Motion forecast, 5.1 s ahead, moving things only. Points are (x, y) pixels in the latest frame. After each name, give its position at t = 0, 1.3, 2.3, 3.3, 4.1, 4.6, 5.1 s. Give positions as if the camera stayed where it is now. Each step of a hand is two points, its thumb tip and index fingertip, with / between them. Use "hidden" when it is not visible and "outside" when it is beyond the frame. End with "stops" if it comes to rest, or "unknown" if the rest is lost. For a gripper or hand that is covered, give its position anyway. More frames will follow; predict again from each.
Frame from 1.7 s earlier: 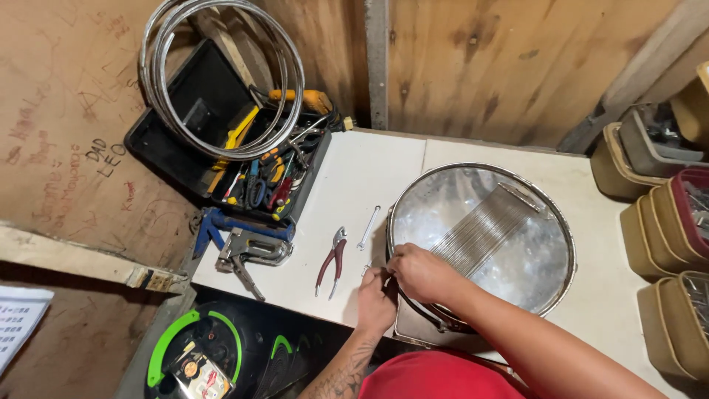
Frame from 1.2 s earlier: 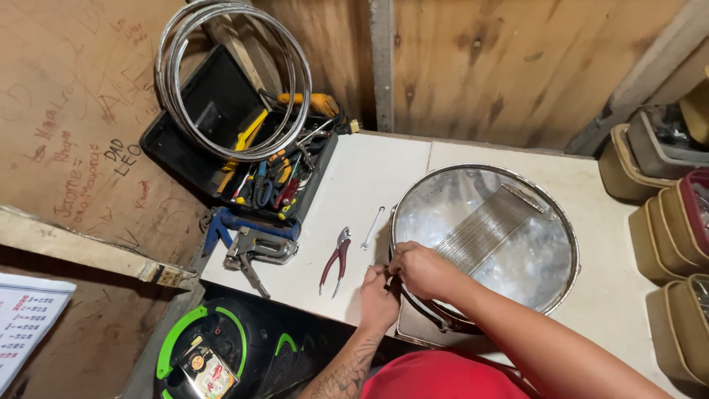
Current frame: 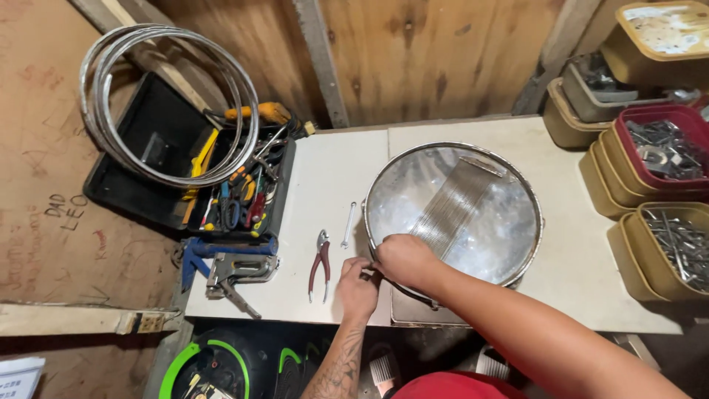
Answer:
metal snare drum shell: (452, 231) (452, 231) (458, 229) (475, 240) stops
chrome drum hoop: (453, 223) (453, 223) (456, 221) (457, 219) (456, 222) (457, 227) (478, 220)
clear drumhead with snare wires: (453, 219) (453, 219) (456, 220) (474, 229) stops
left hand: (380, 269)/(374, 265) (379, 275)/(377, 265) (379, 262)/(375, 253) (393, 257)/(378, 243) (391, 245)/(381, 255) (390, 247)/(385, 262) (398, 228)/(383, 246)
right hand: (380, 265)/(389, 261) (376, 260)/(378, 263) (489, 277)/(480, 272) (687, 249)/outside (516, 256)/(514, 267) (521, 258)/(522, 269) (557, 242)/(559, 264)

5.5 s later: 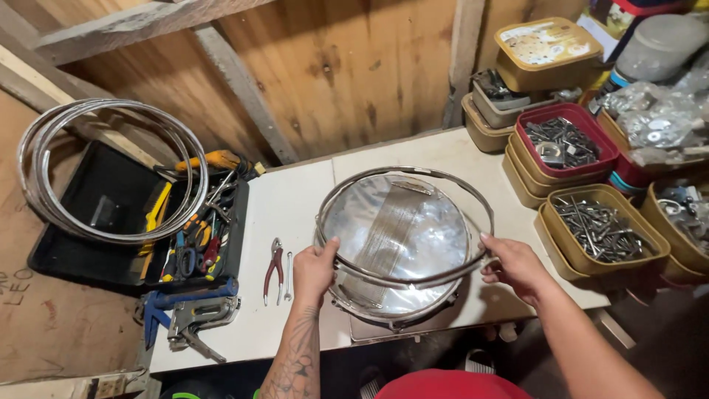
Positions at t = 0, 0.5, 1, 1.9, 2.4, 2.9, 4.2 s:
metal snare drum shell: (395, 253) (395, 253) (395, 253) (395, 253) (387, 255) (426, 268) (339, 240)
chrome drum hoop: (405, 225) (415, 211) (486, 236) (407, 160) (402, 152) stops
clear drumhead with snare wires: (395, 243) (395, 243) (395, 243) (395, 243) (388, 246) (427, 261) (306, 253)
left hand: (335, 241)/(331, 261) (350, 233)/(343, 248) (461, 237)/(447, 226) (342, 338)/(340, 331) (333, 313)/(337, 308) (371, 329)/(352, 289) (355, 327)/(343, 316)
right hand: (480, 236)/(477, 251) (494, 240)/(491, 244) (516, 298)/(516, 301) (421, 184)/(433, 205) (460, 236)/(469, 241) (514, 264)/(534, 275) (376, 257)/(400, 246)

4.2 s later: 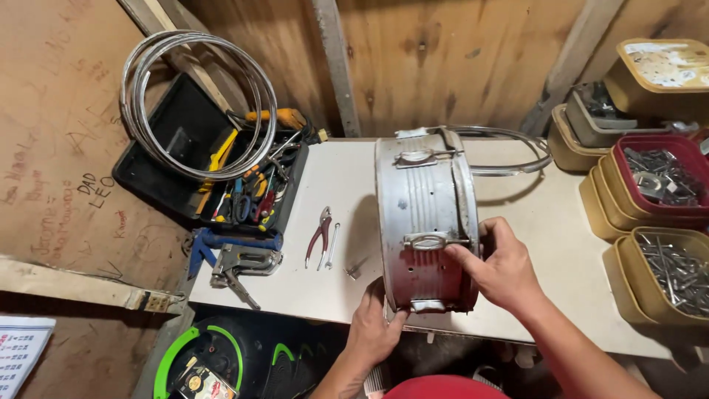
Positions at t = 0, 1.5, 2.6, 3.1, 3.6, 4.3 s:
metal snare drum shell: (427, 219) (383, 223) (463, 250) (474, 249) (512, 237) (599, 232)
clear drumhead with snare wires: (380, 225) (342, 245) hidden (410, 307) (410, 307) (456, 280)
red-handled pliers: (321, 234) (319, 230) (386, 299) (357, 275) (349, 256) (355, 258)
left hand: (404, 309)/(390, 296) (327, 245)/(315, 243) (384, 344)/(387, 291) (359, 304)/(356, 265) (361, 281)/(347, 260) (386, 277)/(384, 283)
right hand: (452, 247)/(478, 242) (398, 293)/(415, 279) (423, 303)/(436, 292) (445, 299)/(454, 288) (562, 256)/(582, 238) (662, 255)/(698, 244)

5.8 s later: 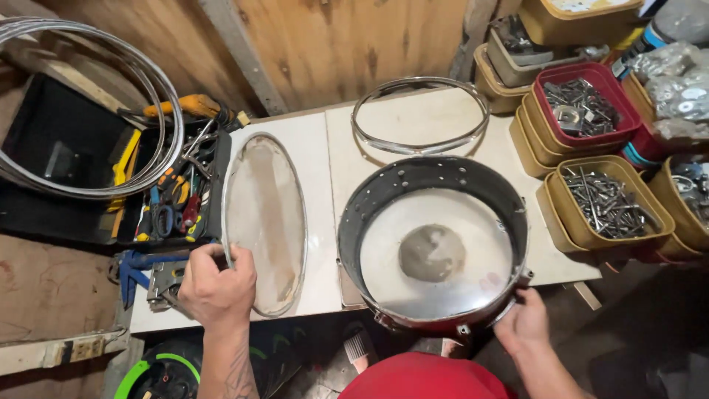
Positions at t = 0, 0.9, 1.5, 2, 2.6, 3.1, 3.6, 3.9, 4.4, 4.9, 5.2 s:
clear drumhead with snare wires: (265, 224) (296, 221) (389, 241) (388, 238) (386, 234) (371, 253) (371, 257) (370, 256) (372, 255) (359, 219) (362, 222)
left hand: (226, 248)/(220, 254) (257, 249)/(257, 254) (410, 312)/(407, 314) (406, 307)/(410, 298) (392, 305)/(378, 287) (255, 256)/(257, 252) (250, 254)/(253, 253) (246, 255)/(248, 252) (245, 256)/(244, 251) (218, 259)/(216, 250) (234, 256)/(229, 247)
right hand: (517, 288)/(491, 274) (546, 252)/(550, 240) (452, 252)/(444, 238) (450, 251)/(439, 246) (450, 257)/(445, 243) (483, 242)/(461, 237) (488, 276)/(458, 258) (490, 267)/(464, 252) (495, 257)/(474, 257) (464, 251)/(475, 206) (470, 247)/(479, 206)

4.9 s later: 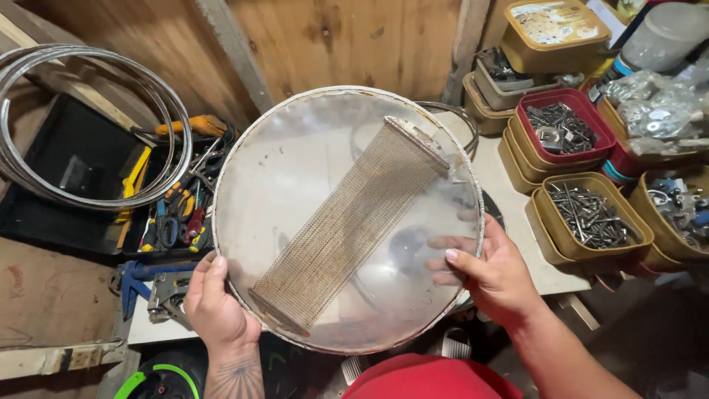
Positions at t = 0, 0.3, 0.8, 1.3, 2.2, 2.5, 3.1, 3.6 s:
clear drumhead with snare wires: (348, 219) (354, 222) (364, 228) (370, 229) (371, 208) (372, 204) (377, 213) (346, 210)
left hand: (218, 263)/(217, 255) (233, 260)/(229, 252) (253, 260)/(241, 252) (246, 270)/(246, 256) (240, 260)/(242, 244) (252, 267)/(243, 246) (259, 252)/(251, 240) (243, 256)/(226, 243)
right hand: (448, 257)/(458, 216) (454, 254)/(463, 217) (459, 256)/(462, 213) (461, 253)/(467, 219) (462, 240)/(467, 211) (459, 238)/(468, 208) (471, 238)/(473, 206) (470, 213)/(457, 201)

